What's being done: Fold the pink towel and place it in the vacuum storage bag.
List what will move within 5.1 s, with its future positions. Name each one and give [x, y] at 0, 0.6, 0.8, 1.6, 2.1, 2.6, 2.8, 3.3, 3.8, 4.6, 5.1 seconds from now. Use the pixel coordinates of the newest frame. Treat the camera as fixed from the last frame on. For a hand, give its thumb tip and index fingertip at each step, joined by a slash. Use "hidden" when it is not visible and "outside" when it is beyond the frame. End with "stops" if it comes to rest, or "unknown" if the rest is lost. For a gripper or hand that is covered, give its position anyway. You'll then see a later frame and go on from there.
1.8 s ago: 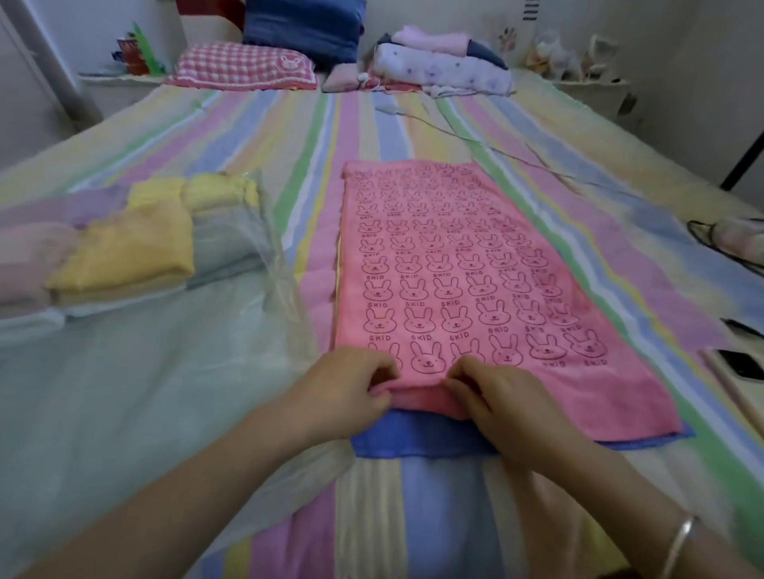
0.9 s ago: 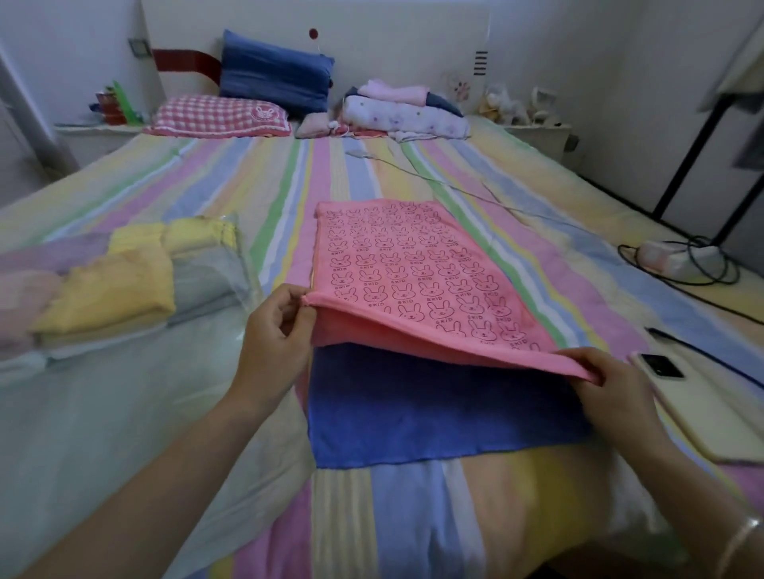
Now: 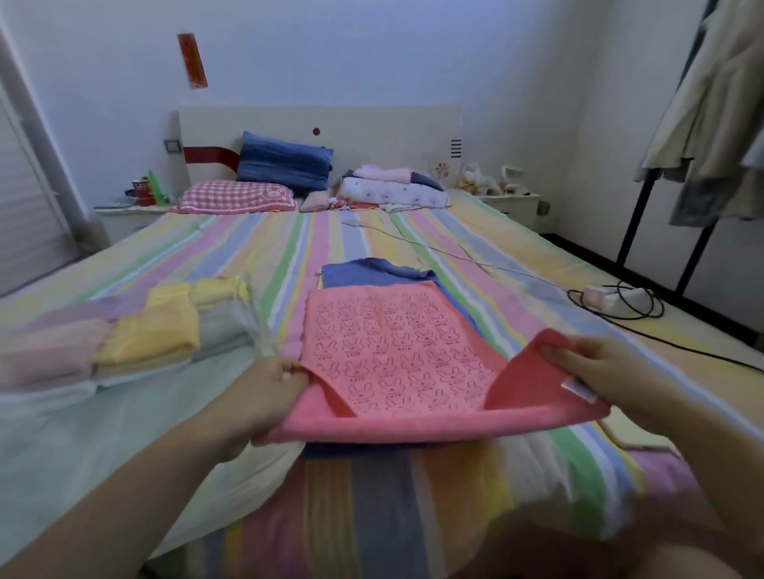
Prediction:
pink rabbit-print towel: [406, 370] [419, 385] [398, 362] [384, 341] [384, 346] [390, 344] [390, 344] [390, 344] [395, 332] [408, 341] [401, 348]
left hand: [309, 366]/[324, 382] [292, 318]/[298, 331] [300, 302]/[299, 304] [329, 296]/[320, 306] [330, 297]/[323, 301] [378, 367]/[363, 363] [370, 378]/[341, 358] [328, 433]/[344, 385] [304, 361]/[312, 355] [291, 326]/[291, 344] [301, 324]/[299, 335]
right hand: [540, 347]/[538, 365] [508, 308]/[503, 322] [472, 291]/[475, 305] [425, 285]/[433, 293] [425, 292]/[429, 295] [405, 358]/[407, 359] [419, 392]/[422, 367] [449, 396]/[451, 378] [503, 358]/[491, 348] [516, 312]/[511, 324] [476, 310]/[477, 316]

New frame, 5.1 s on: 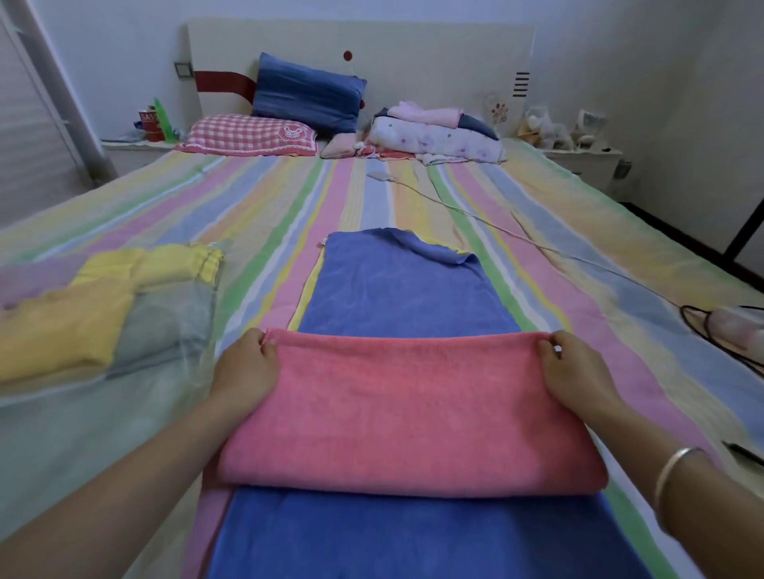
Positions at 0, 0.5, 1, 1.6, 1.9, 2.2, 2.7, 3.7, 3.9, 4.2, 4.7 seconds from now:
pink rabbit-print towel: [409, 414] [411, 416] [411, 416] [420, 413] [370, 428] [341, 407] [311, 409] [396, 488] [380, 470] [376, 473] [287, 479]
left hand: [268, 335]/[265, 349] [301, 356]/[309, 315] [449, 496]/[455, 437] [418, 397]/[409, 351] [391, 376]/[399, 360] [279, 332]/[302, 359] [285, 368]/[283, 364] [380, 427]/[384, 403] [281, 444]/[310, 420] [127, 552]/[173, 516] outside
right hand: [543, 339]/[541, 345] [539, 374]/[554, 363] [525, 500]/[521, 553] [515, 416]/[515, 411] [472, 354]/[463, 352] [280, 446]/[292, 382] [354, 392]/[366, 372] [412, 424]/[398, 400] [320, 494]/[358, 429] [374, 532]/[389, 490] [369, 486]/[366, 444]

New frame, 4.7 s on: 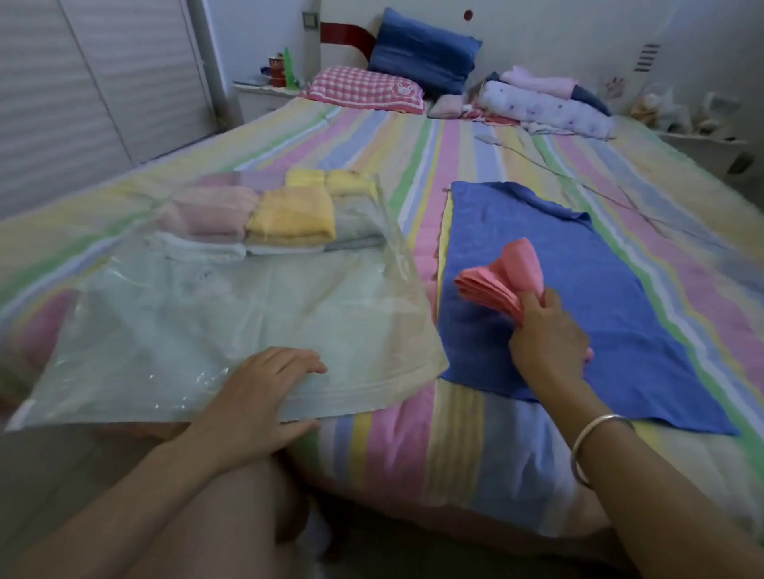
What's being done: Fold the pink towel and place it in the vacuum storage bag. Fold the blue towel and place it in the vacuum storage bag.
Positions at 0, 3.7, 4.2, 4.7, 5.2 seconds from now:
pink rabbit-print towel: [511, 290] [198, 291] stops
blue rabbit-print towel: [561, 286] [561, 286] [561, 286] [541, 295] [549, 290]
left hand: [321, 421]/[325, 373] [252, 298]/[269, 279] [452, 351]/[456, 341] [494, 348]/[499, 346] [487, 313]/[479, 318]
right hand: [533, 324]/[530, 303] [224, 398]/[244, 403] [530, 405]/[514, 395] [567, 373]/[576, 383] [610, 395]/[601, 386]

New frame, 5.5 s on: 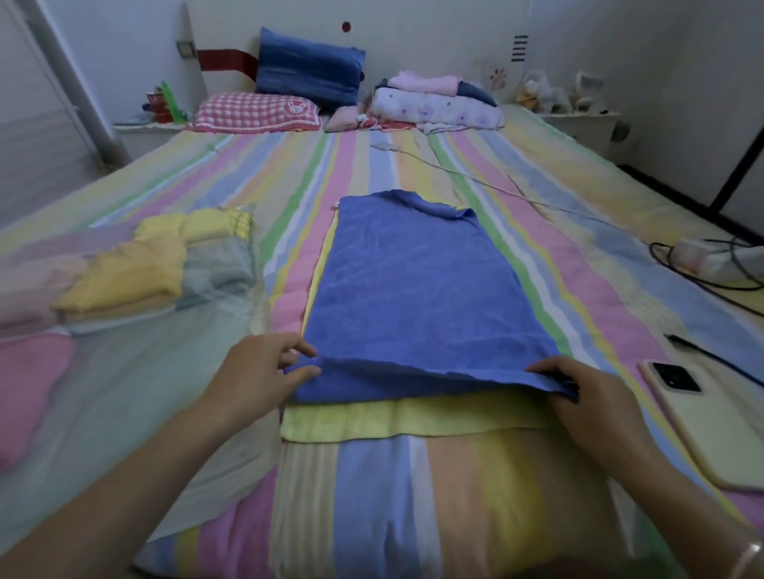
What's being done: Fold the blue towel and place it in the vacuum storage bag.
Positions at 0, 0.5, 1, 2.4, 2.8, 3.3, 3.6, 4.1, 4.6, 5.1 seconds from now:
blue rabbit-print towel: [418, 298] [417, 269] [431, 369] [417, 330] [411, 326] [420, 329] [420, 329] [420, 329] [420, 327] [420, 298]
left hand: [320, 369]/[317, 361] [300, 312]/[300, 318] [312, 438]/[300, 460] [341, 260]/[337, 266] [330, 249]/[324, 257] [402, 287]/[395, 260] [408, 372]/[383, 328] [331, 406]/[361, 368] [331, 394]/[357, 362] [303, 341]/[312, 335]
right hand: [551, 396]/[530, 376] [588, 308]/[572, 299] [653, 448]/[640, 464] [486, 257]/[491, 262] [481, 245]/[491, 253] [442, 282]/[446, 267] [447, 408]/[454, 363] [535, 409]/[509, 390] [544, 416]/[534, 388] [579, 340]/[564, 327]

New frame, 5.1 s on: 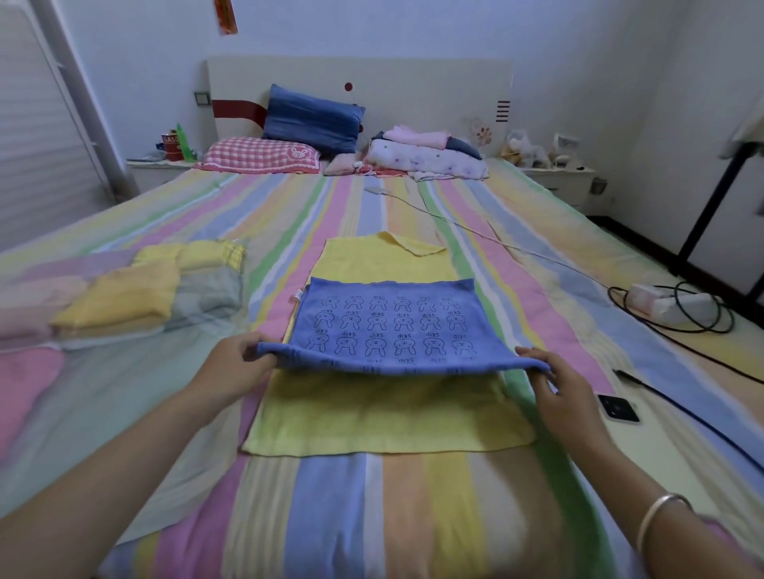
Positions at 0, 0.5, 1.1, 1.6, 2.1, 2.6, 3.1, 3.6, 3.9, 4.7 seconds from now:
blue rabbit-print towel: [392, 328] [394, 345] [406, 382] [402, 384] [402, 381] [363, 372] [358, 373] [358, 366] [425, 387] [390, 378]
left hand: [277, 362]/[285, 356] [269, 366]/[273, 364] [296, 320]/[288, 334] [312, 321]/[300, 314] [436, 369]/[428, 335] [331, 317]/[351, 335] [334, 334]/[323, 337] [323, 345]/[312, 305] [441, 397]/[413, 351] [254, 390]/[263, 401]
right hand: [529, 370]/[515, 358] [564, 356]/[544, 362] [530, 336]/[524, 350] [499, 333]/[513, 347] [494, 356]/[501, 374] [344, 326]/[353, 314] [401, 342]/[395, 333] [381, 366]/[407, 338] [457, 384]/[434, 322] [373, 396]/[381, 385]

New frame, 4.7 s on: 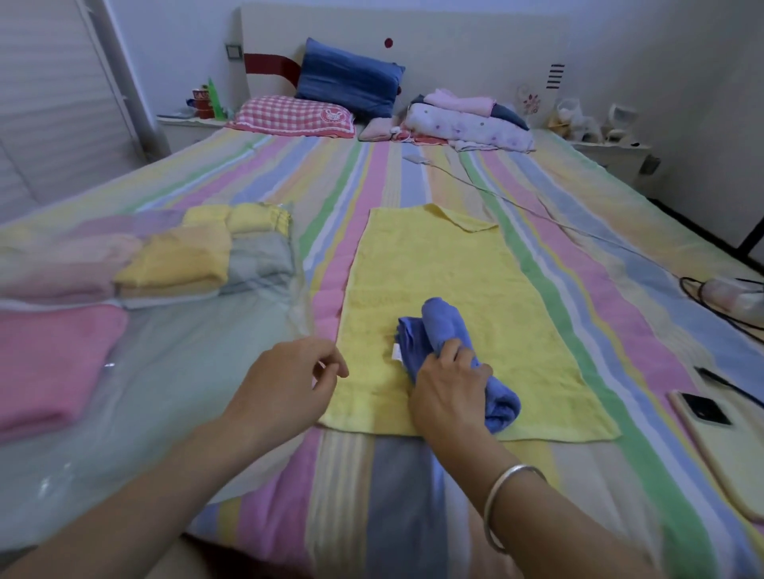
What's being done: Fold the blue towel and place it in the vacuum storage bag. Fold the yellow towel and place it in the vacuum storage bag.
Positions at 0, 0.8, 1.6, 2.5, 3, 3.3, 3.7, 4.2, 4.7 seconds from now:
blue rabbit-print towel: [454, 358] [219, 399] [149, 454] [96, 390] [137, 366] [158, 355] [181, 341] stops
clear vacuum storage bag: [155, 346] [155, 346] [155, 346] [203, 327] [213, 351] [216, 350] [201, 357] [167, 350] [167, 350]
left hand: [333, 364]/[343, 376] [58, 540]/[103, 456] [62, 513]/[69, 465] outside outside/[12, 378] [27, 388]/[47, 374] [46, 376]/[57, 383] [198, 373]/[221, 372] [407, 430]/[419, 388]
right hand: [443, 377]/[447, 365] [255, 402]/[229, 392] [189, 445]/[159, 439] [107, 346]/[136, 355] unknown

